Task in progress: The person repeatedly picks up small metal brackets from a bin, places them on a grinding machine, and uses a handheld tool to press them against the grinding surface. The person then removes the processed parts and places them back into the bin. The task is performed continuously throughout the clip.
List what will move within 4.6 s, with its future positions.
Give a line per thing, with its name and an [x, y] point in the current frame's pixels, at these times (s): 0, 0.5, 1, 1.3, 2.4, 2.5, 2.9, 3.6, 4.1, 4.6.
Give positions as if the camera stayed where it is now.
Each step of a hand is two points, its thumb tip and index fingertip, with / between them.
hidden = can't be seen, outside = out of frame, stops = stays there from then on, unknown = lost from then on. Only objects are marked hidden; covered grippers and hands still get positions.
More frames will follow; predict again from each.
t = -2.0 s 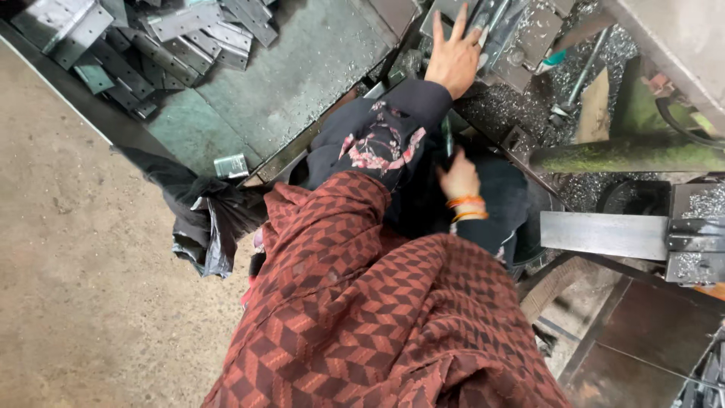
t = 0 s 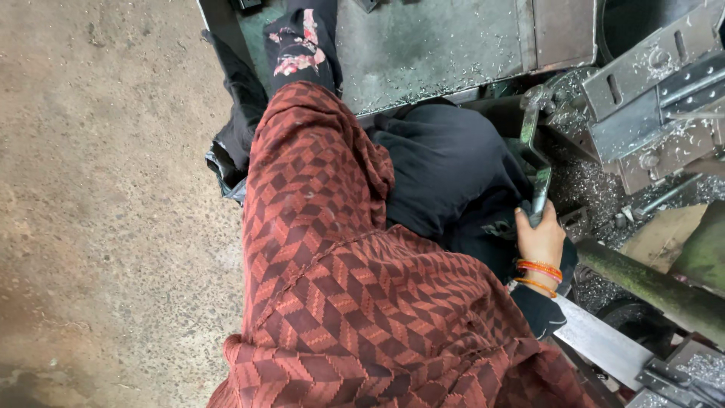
bent metal lever handle: [540, 190] [533, 179] [547, 196] [553, 214] [578, 227] [581, 230] [587, 228] [543, 212] [571, 212] [547, 206]
steel hinge with holes: hidden hidden outside [377, 17] [476, 30] [552, 21] [655, 125] [646, 123] [640, 117] [644, 109]
right hand: [519, 208]/[545, 196] [515, 207]/[540, 194] [516, 207]/[540, 197] [519, 208]/[543, 198] [513, 204]/[542, 196] [514, 205]/[542, 196] [513, 209]/[545, 198] [484, 209]/[518, 203] [512, 207]/[539, 199] [491, 205]/[520, 197]

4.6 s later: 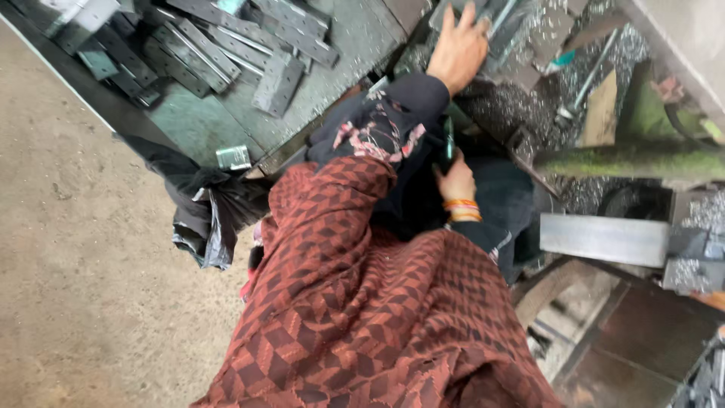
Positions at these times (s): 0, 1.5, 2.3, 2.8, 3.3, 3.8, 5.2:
bent metal lever handle: [449, 141] [445, 144] [463, 145] [462, 148] [462, 148] [462, 148] [439, 144]
steel hinge with holes: [501, 20] [513, 9] [495, 39] [500, 54] [492, 54] [497, 32] [494, 27]
left hand: [479, 47]/[480, 36] [498, 31]/[495, 18] [463, 73]/[470, 56] [473, 39]/[483, 20] [463, 37]/[470, 16] [463, 64]/[472, 55] [472, 47]/[474, 39]
right hand: [436, 163]/[457, 143] [431, 169]/[455, 149] [449, 158]/[471, 137] [505, 106]/[530, 88] [497, 99]/[504, 86] [458, 143]/[482, 116] [425, 171]/[448, 149]

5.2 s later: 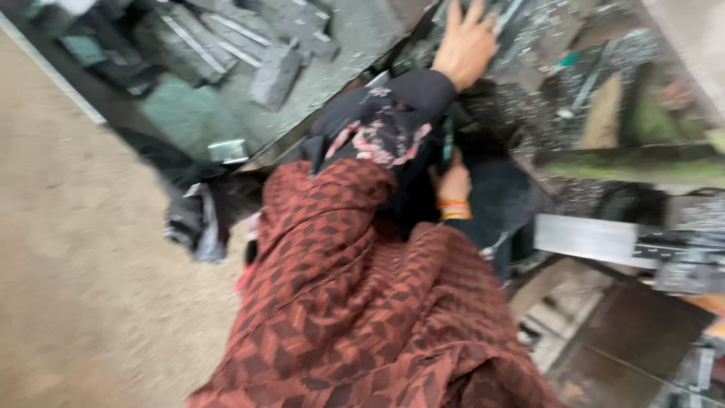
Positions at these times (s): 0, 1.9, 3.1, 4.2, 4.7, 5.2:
bent metal lever handle: [447, 143] [434, 146] [463, 136] [456, 133] [450, 130] [437, 138]
steel hinge with holes: [505, 20] outside hidden hidden hidden hidden
steel hinge with holes: [274, 76] [274, 76] [500, 35] [501, 32] [499, 25] [498, 23]
right hand: [429, 167]/[453, 145] [442, 156]/[461, 138] [445, 152]/[467, 128] [441, 156]/[462, 134] [441, 154]/[463, 133] [426, 163]/[453, 140]

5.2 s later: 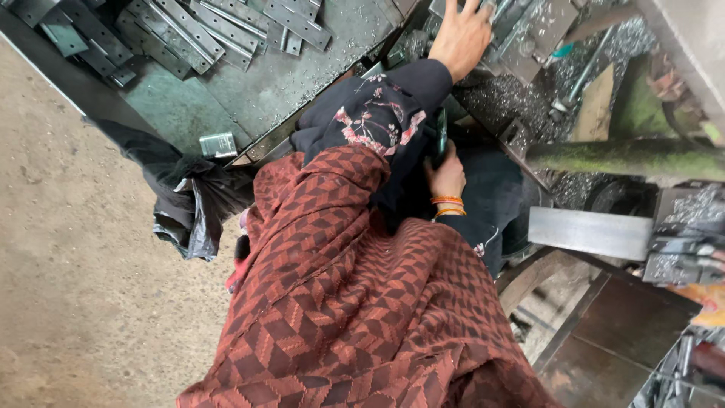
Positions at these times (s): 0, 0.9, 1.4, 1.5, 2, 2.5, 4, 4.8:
bent metal lever handle: [442, 134] [442, 140] [460, 128] [461, 130] [444, 134] [467, 127] [468, 144] [452, 140]
steel hinge with holes: [502, 16] [511, 11] [508, 10] [515, 8] outside [505, 21] [501, 41] [515, 23]
left hand: [478, 33]/[480, 24] [492, 30]/[497, 19] [485, 32]/[487, 19] [490, 23]/[491, 13] [499, 14]/[499, 4] [474, 59]/[464, 54] [482, 42]/[484, 10] [477, 62]/[486, 37]
right hand: [427, 159]/[454, 136] [433, 154]/[457, 137] [448, 149]/[469, 128] [448, 152]/[469, 129] [432, 160]/[455, 142] [450, 146]/[474, 128] [492, 90]/[499, 63] [433, 164]/[455, 144]

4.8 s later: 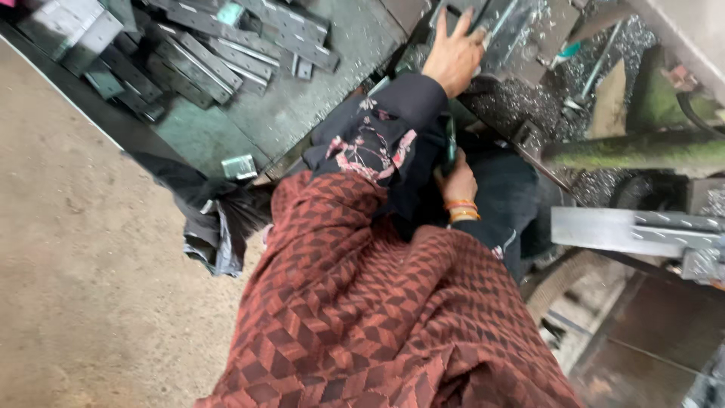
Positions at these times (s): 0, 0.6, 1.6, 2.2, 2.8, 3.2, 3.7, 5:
bent metal lever handle: [451, 143] [450, 137] [446, 132] [450, 133] [437, 143] [456, 131] [443, 137] [443, 125]
steel hinge with holes: [501, 25] [495, 16] [495, 8] [504, 12] [497, 9] [498, 2] outside hidden
steel hinge with holes: [202, 66] [202, 66] [202, 66] [202, 66] [202, 66] [202, 66] [202, 66] [209, 90]
left hand: [468, 65]/[474, 40] [477, 38]/[474, 33] [472, 40]/[474, 29] [482, 29]/[482, 22] [477, 36]/[483, 14] [482, 36]/[482, 13] [484, 24]/[476, 10] [220, 85]/[189, 86]
right hand: [434, 167]/[455, 147] [439, 160]/[459, 139] [435, 162]/[456, 139] [437, 161]/[458, 138] [427, 168]/[449, 144] [444, 154]/[465, 131] [428, 163]/[449, 141] [439, 149]/[456, 131]

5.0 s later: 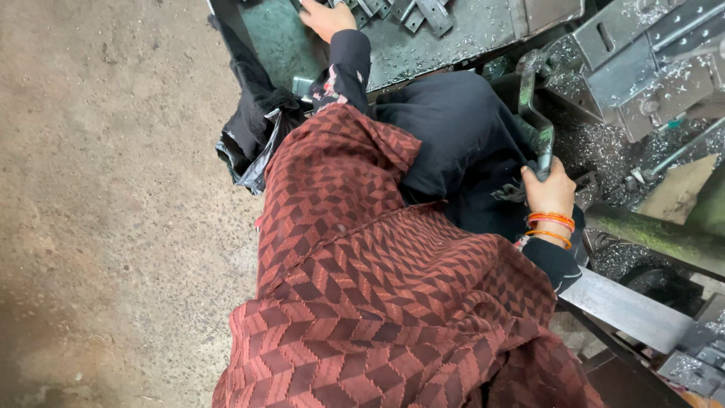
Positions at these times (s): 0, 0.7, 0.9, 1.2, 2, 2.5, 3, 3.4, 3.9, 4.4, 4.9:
bent metal lever handle: [545, 147] [554, 157] [554, 160] [552, 159] [531, 162] [521, 163] [546, 158] [520, 156] [529, 158] [529, 162] [551, 158]
steel hinge with holes: [338, 7] [639, 45] [662, 85] [655, 81] [663, 68] [665, 62] [669, 58] [662, 57] [675, 53] [678, 56] [662, 79]
left hand: [340, 8]/outside [583, 43]/[589, 10] [602, 81]/[626, 40] [580, 104]/[588, 88] [599, 92]/[599, 79] [609, 81]/[614, 70] [623, 71]/[626, 64] [620, 76]/[630, 58] [633, 60]/[635, 53] [626, 68]/[628, 57] [575, 108]/[593, 90]
right hand: [526, 168]/[548, 159] [531, 169]/[558, 159] [530, 171]/[560, 159] [528, 171]/[559, 157] [506, 176]/[538, 163] [499, 177]/[529, 166] [523, 172]/[551, 159] [497, 176]/[526, 166] [504, 177]/[534, 164] [505, 178]/[533, 167] [528, 173]/[555, 161]

